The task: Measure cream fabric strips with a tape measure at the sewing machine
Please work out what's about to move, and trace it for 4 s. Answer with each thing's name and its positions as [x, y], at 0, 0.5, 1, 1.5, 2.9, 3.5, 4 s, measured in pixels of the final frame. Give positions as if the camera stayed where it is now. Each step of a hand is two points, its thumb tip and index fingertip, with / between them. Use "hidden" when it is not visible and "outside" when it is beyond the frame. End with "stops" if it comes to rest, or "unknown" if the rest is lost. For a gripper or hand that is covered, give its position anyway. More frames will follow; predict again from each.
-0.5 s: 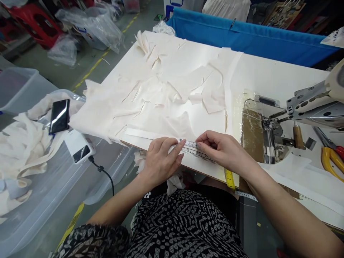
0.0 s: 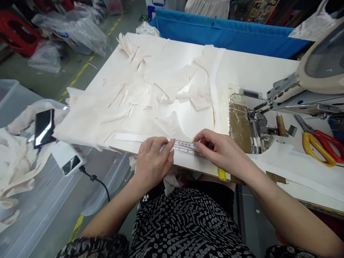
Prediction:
white and yellow tape measure: [187, 145] [190, 146] [202, 148] [217, 152] [247, 160] [257, 164] [259, 164]
left hand: [171, 150]/[176, 140] [169, 150]/[176, 139] [198, 159]/[212, 145] [199, 163]/[208, 150] [230, 171]/[244, 157] [228, 171]/[240, 157] [230, 171]/[241, 158]
right hand: [195, 142]/[195, 146] [203, 146]/[203, 148] [201, 145]/[200, 146] [230, 151]/[229, 154] [260, 160]/[260, 165] [288, 170]/[281, 172] [286, 168]/[280, 171]

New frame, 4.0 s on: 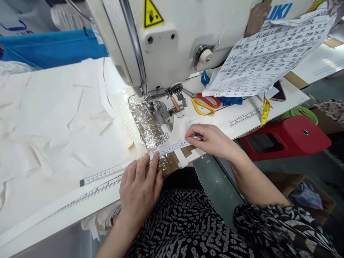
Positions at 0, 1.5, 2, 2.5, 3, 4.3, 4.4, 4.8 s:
white and yellow tape measure: [173, 148] [172, 147] [172, 147] [172, 147] [172, 147] [202, 163] stops
left hand: [158, 169]/[158, 153] [158, 168]/[157, 153] [158, 169]/[157, 153] [158, 168]/[157, 153] [159, 168]/[157, 153] [112, 195]/[104, 180] [99, 200]/[85, 185] [97, 202]/[84, 187]
right hand: [189, 138]/[189, 141] [190, 138]/[189, 141] [189, 138]/[188, 140] [188, 137]/[187, 141] [188, 136]/[187, 140] [205, 151]/[196, 143] [196, 157]/[187, 141] [199, 153]/[192, 140]

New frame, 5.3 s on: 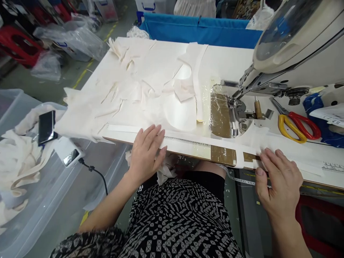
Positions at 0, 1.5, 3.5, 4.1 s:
long cream fabric strip: [211, 141] [168, 168] hidden hidden
bundle of cream fabric strips: [164, 168] [164, 168] [145, 160] [145, 163]
left hand: [165, 146]/[166, 130] [127, 164]/[129, 161] [154, 173]/[154, 167] [148, 160]/[150, 158]
right hand: [256, 168]/[258, 152] [208, 181]/[200, 174] [161, 166]/[158, 147] [162, 172]/[160, 156]

